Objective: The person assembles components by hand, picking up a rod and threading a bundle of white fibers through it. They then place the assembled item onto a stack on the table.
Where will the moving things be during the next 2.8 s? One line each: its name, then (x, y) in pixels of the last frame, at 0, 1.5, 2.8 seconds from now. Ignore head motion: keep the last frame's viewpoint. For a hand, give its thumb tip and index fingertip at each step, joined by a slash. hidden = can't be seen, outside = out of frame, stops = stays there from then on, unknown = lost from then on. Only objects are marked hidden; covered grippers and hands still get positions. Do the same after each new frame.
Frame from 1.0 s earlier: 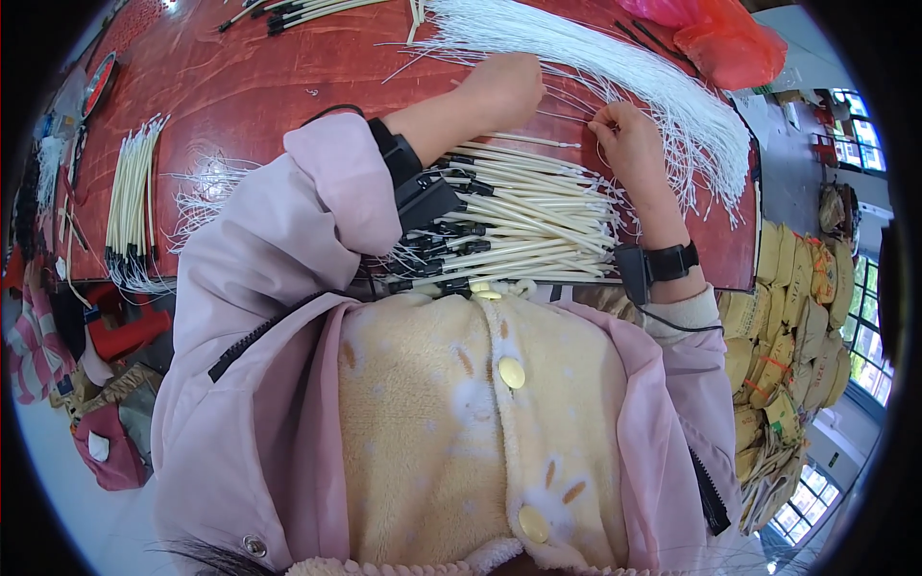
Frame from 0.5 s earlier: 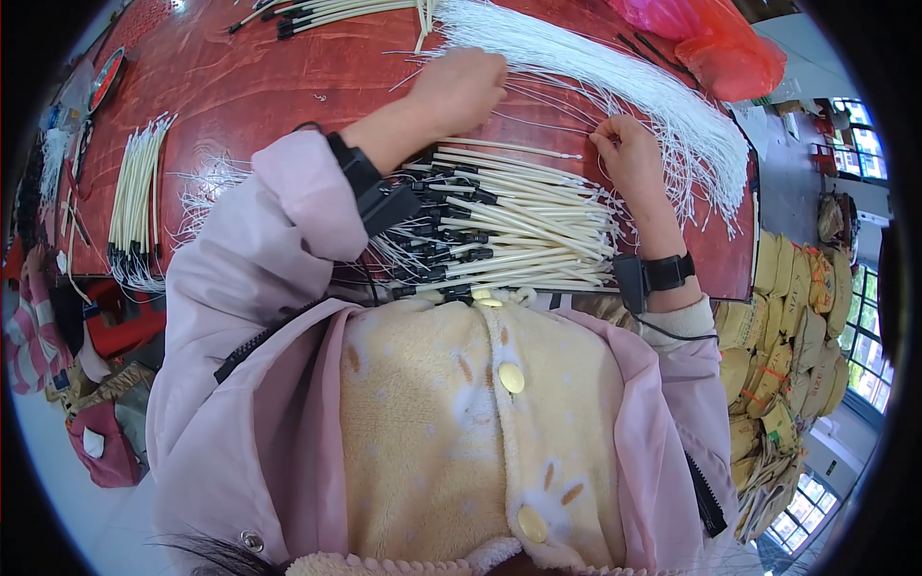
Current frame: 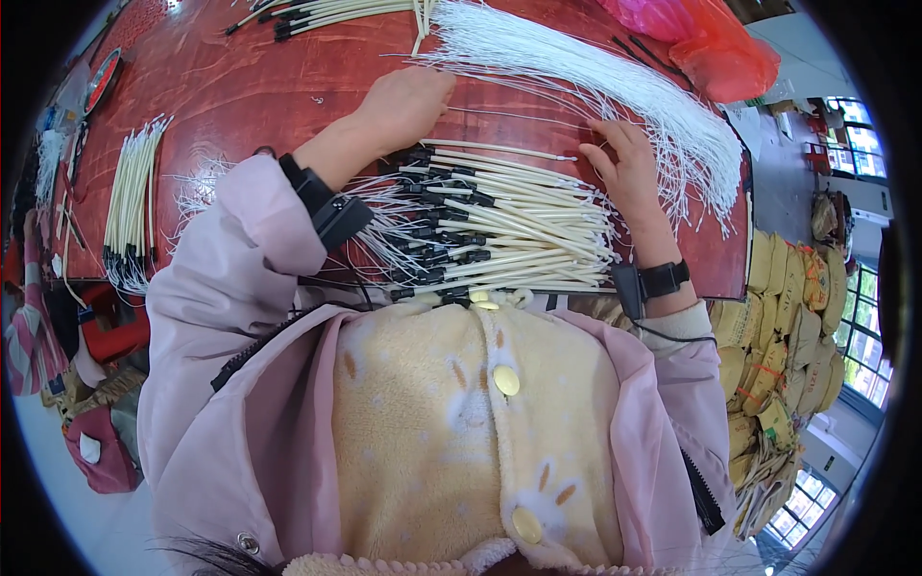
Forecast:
cream rod with black tip: hidden (341, 41) (295, 134)
white fiber strand: (530, 91) (485, 81) (485, 81)
left hand: (440, 103)/(435, 97) (383, 24)/(383, 16) (341, 120)/(344, 110)
right hand: (591, 142)/(595, 126) (568, 160)/(568, 119) (559, 159)/(562, 118)

